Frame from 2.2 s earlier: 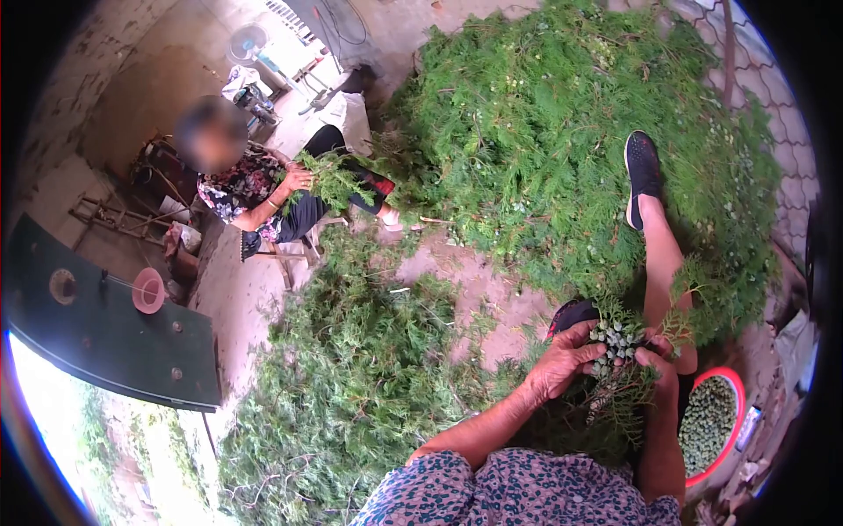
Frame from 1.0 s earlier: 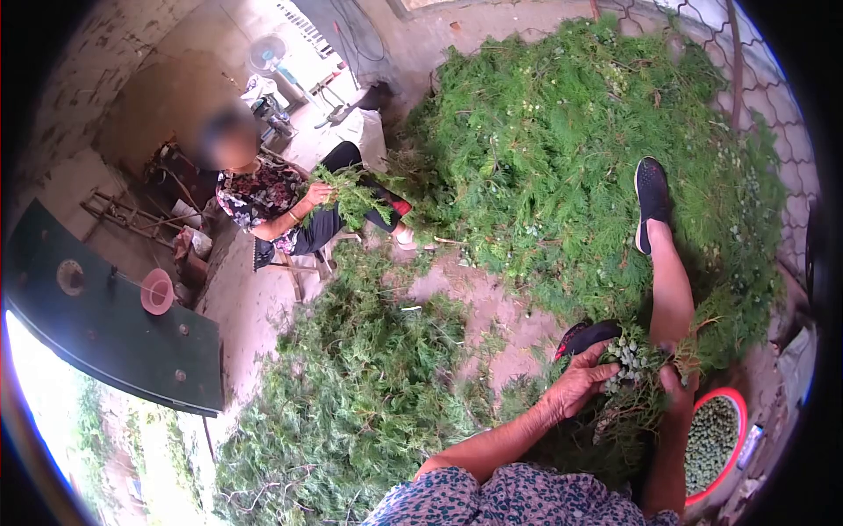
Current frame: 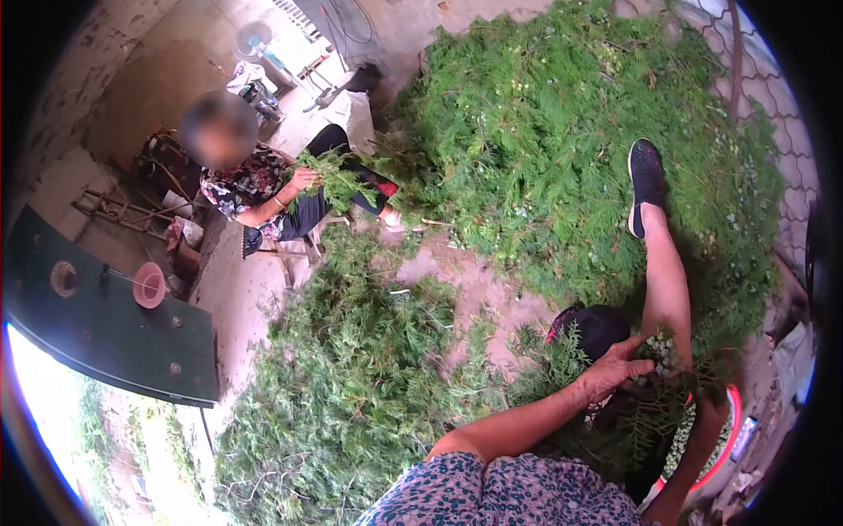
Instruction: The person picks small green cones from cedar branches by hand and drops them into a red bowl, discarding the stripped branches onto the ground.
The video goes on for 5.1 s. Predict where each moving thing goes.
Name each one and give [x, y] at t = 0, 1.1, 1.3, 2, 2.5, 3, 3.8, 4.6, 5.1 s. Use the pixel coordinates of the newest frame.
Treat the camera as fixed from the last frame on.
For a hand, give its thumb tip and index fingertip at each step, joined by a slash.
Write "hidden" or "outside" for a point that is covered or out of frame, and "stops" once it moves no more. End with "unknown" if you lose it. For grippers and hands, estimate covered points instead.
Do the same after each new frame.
cedar branch with green cones: [659, 384] [645, 396] [642, 406] [663, 388] [641, 389] [648, 384] [653, 383] [655, 382] [658, 375]
left hand: [654, 365]/[657, 337] [643, 360]/[650, 344] [655, 362]/[660, 348] [661, 347]/[668, 336] [656, 358]/[664, 339] [663, 362]/[673, 344] [664, 360]/[668, 347] [663, 351]/[672, 337] [668, 346]/[672, 334]
right hand: [705, 390]/[713, 375] [657, 411]/[666, 405] [660, 413]/[666, 407] [700, 364]/[704, 358] [668, 357]/[680, 339] [675, 358]/[680, 347] [677, 358]/[682, 345] [695, 342]/[698, 332] [683, 347]/[687, 336]

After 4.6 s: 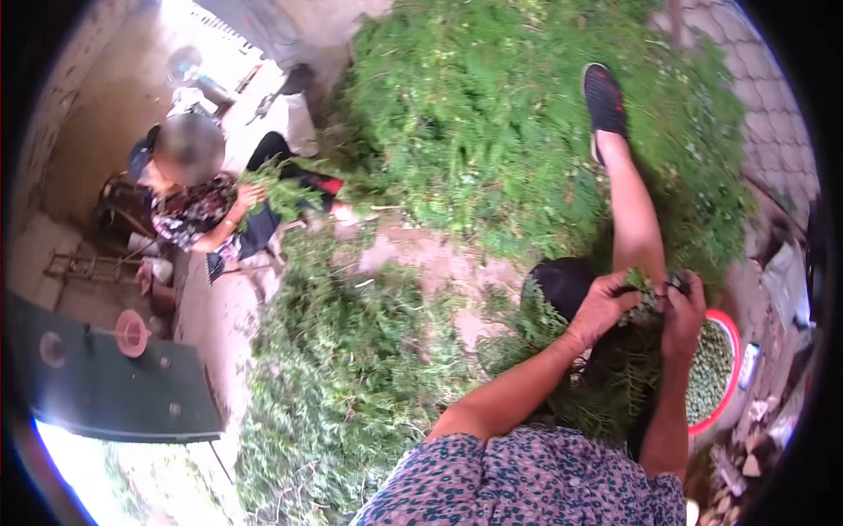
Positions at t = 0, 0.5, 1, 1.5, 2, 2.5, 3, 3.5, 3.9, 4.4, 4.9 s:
left hand: [637, 297]/[644, 280] [640, 291]/[643, 278] [642, 300]/[646, 297] [638, 295]/[636, 298] [638, 293]/[639, 292] [640, 297]/[642, 294] [643, 296]/[641, 301] [641, 291]/[641, 286] [645, 295]/[647, 293] stops
right hand: [671, 282]/[673, 270] [658, 289]/[660, 277] [655, 298]/[657, 290] [669, 281]/[664, 280] [661, 302]/[663, 293] [656, 296]/[658, 284] [658, 297]/[663, 286] [674, 304]/[674, 295] [659, 309]/[665, 293] [667, 298]/[671, 291] [664, 303]/[667, 293]

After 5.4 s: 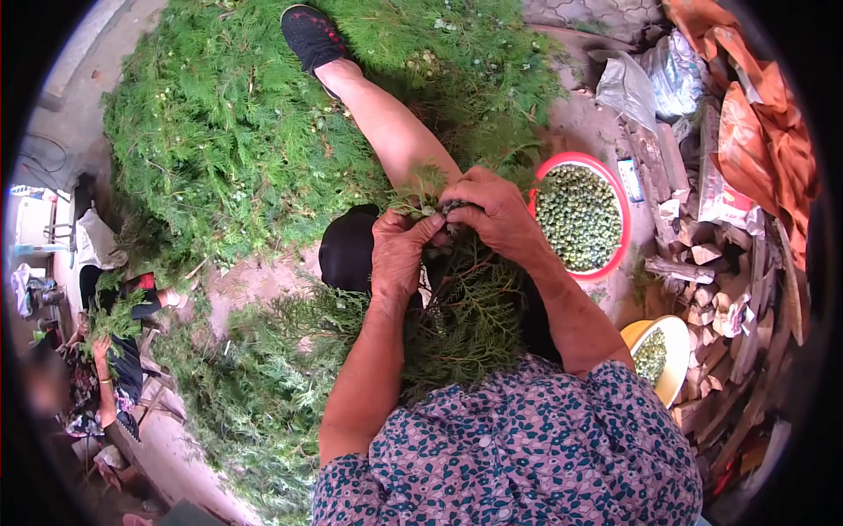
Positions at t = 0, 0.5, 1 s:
cedar branch with green cones: [456, 260] [457, 255] [444, 244]
right hand: [452, 218]/[448, 200] [464, 187]/[457, 182] [442, 209]/[441, 194]

